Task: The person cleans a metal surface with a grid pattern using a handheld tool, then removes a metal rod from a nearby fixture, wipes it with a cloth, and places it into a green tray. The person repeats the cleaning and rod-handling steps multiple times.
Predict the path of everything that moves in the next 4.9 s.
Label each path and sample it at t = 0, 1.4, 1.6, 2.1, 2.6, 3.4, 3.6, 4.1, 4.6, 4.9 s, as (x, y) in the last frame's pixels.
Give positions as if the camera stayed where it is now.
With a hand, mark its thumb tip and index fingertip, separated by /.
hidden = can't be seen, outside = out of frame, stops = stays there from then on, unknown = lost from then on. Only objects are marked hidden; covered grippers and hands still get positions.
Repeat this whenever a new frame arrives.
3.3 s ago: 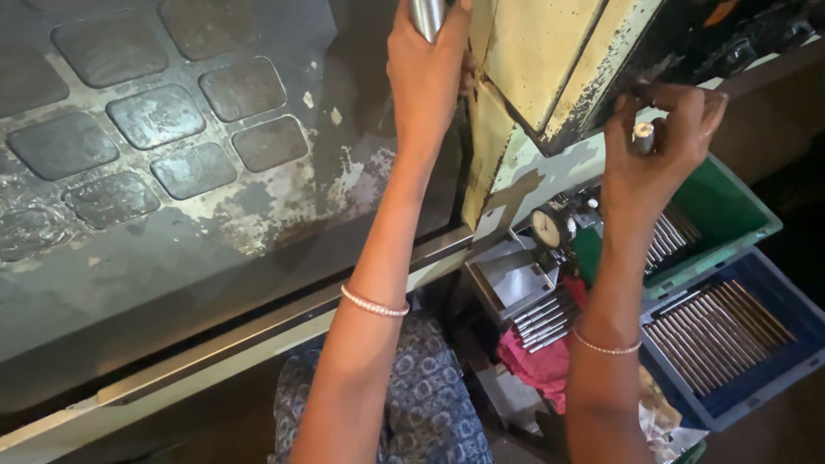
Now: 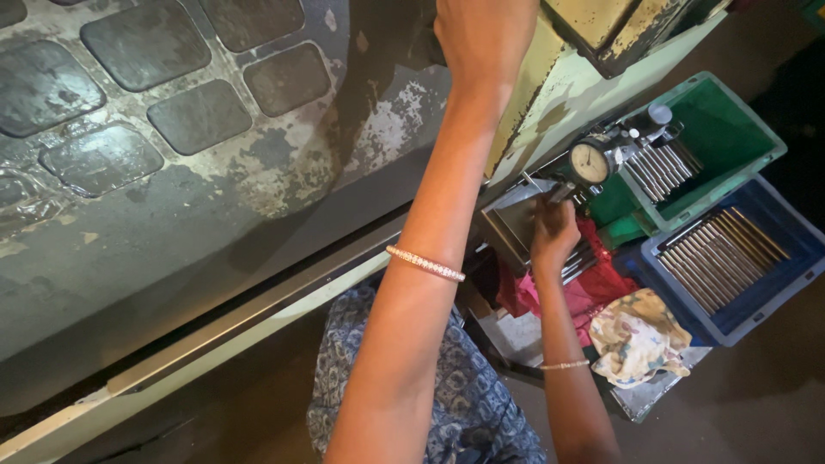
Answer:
shiny machined steel rod: (540, 191) (538, 189) (538, 188) (585, 211) (575, 197) (491, 278) (502, 278) (472, 260) (468, 281) (473, 294)
brownish square snap gauge: hidden hidden hidden hidden (584, 218) (446, 268) (454, 261) (448, 272) (454, 292) (459, 305)
silver slotted snap gauge: hidden hidden hidden hidden hidden (416, 265) (406, 303) (424, 314) (414, 321) (415, 323)
right hand: (538, 210)/(546, 205) (535, 200)/(546, 202) (536, 200)/(546, 201) (569, 208)/(586, 202) (573, 207)/(586, 200) (464, 271)/(459, 265) (470, 268)/(458, 264) (490, 265)/(481, 258) (486, 295)/(481, 302) (489, 297)/(470, 308)

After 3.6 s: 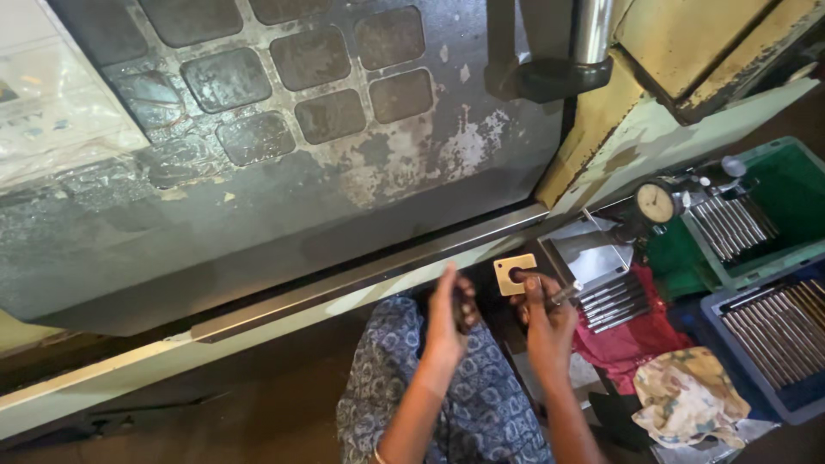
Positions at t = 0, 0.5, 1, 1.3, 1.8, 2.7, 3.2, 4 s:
shiny machined steel rod: (561, 298) (534, 275) (527, 294) (529, 308) (559, 317) (517, 290) (490, 305) (494, 314)
brownish square snap gauge: (516, 273) (508, 283) (512, 303) (516, 315) (514, 308) (490, 308) (491, 308) (495, 315)
silver slotted snap gauge: (459, 307) (478, 319) (469, 323) (471, 324) (476, 300) (485, 258) (494, 254) (511, 261)
left hand: (449, 270)/(464, 273) (489, 275)/(501, 291) (501, 284)/(507, 304) (511, 294)/(515, 315) (500, 295)/(507, 310) (475, 258)/(483, 260) (484, 251)/(492, 261) (504, 258)/(506, 271)
right hand: (531, 282)/(518, 278) (551, 283)/(543, 275) (544, 310)/(537, 317) (545, 314)/(523, 321) (526, 332)/(531, 335) (514, 318)/(516, 297) (511, 327)/(517, 301) (505, 335)/(506, 316)

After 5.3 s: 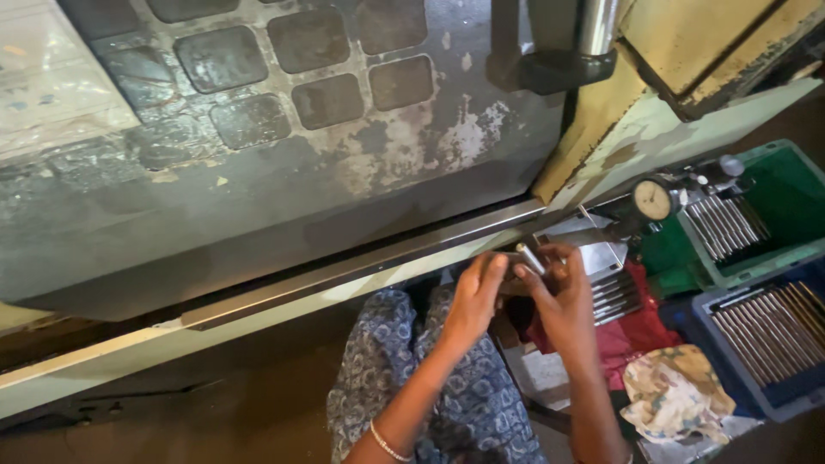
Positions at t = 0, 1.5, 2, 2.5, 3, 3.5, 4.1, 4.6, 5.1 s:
shiny machined steel rod: (532, 260) (729, 220) (717, 209) hidden hidden hidden hidden hidden hidden
dull brownish metal rod: hidden hidden hidden hidden (613, 322) (624, 333) (616, 332) (574, 282) (601, 293)
left hand: (499, 259)/(510, 264) (635, 13)/outside (628, 16)/outside (623, 14)/outside (624, 20)/outside (619, 22)/outside (620, 21)/outside stops
right hand: (523, 274)/(539, 256) (716, 231)/(728, 230) (697, 207)/(722, 205) (613, 309)/(620, 306) (612, 305)/(618, 322) (622, 314)/(627, 328) (600, 322)/(608, 323) (581, 261)/(549, 276) (641, 238)/(616, 253)

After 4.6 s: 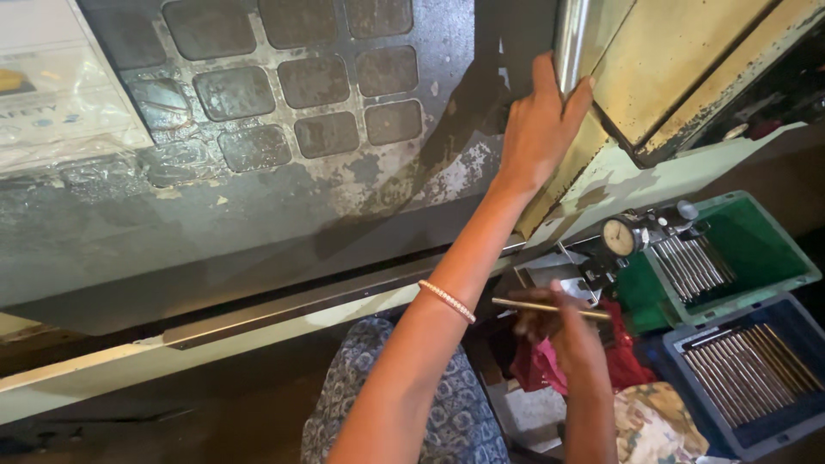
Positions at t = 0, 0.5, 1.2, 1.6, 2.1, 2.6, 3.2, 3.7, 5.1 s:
dull brownish metal rod: (550, 308) (571, 317) (561, 83) (574, 80) (568, 81) (577, 86) (571, 81) (573, 88) (575, 89)
left hand: (589, 80)/(559, 56) (586, 80)/(557, 56) (401, 56)/(390, 11) (367, 41)/outside (365, 35)/outside (382, 45)/outside stops
right hand: (556, 288)/(527, 302) (607, 267)/(584, 279) (563, 40)/(589, 7) (561, 42)/(580, 11) (539, 54)/(574, 16) (548, 53)/(574, 25) (535, 41)/(563, 24) (538, 42)/(565, 27) (538, 49)/(567, 23)

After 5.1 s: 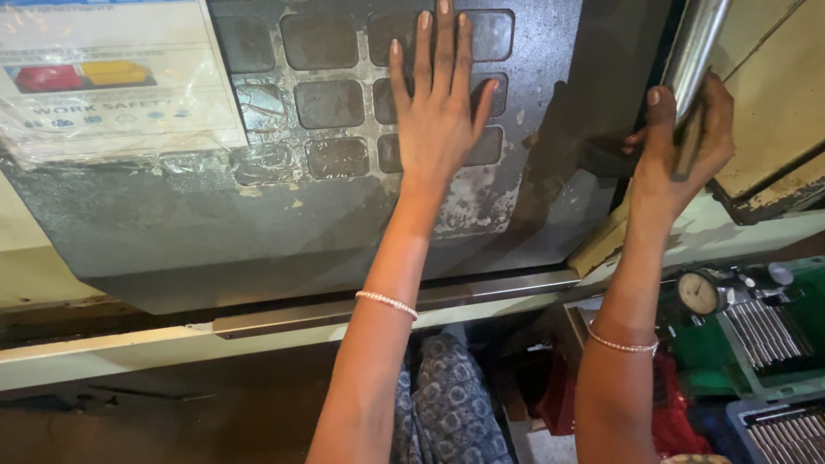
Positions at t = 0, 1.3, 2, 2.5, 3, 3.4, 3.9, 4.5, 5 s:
right hand: (655, 98)/(690, 75) (658, 96)/(693, 73) (656, 94)/(696, 71) (658, 90)/(693, 70) (659, 93)/(697, 68) (659, 94)/(696, 73) (663, 94)/(688, 79) (659, 95)/(677, 86) (657, 98)/(674, 86)

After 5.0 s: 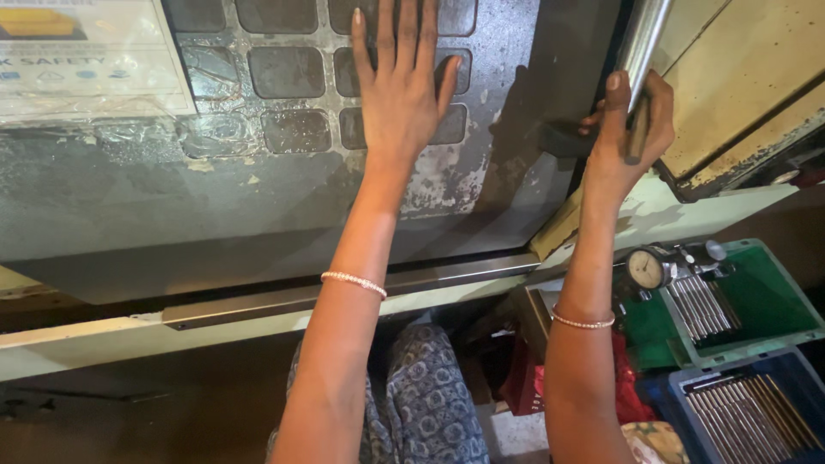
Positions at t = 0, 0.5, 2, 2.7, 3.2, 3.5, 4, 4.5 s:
left hand: (457, 56)/outside (456, 58)/outside (459, 59)/outside (436, 57)/outside stops

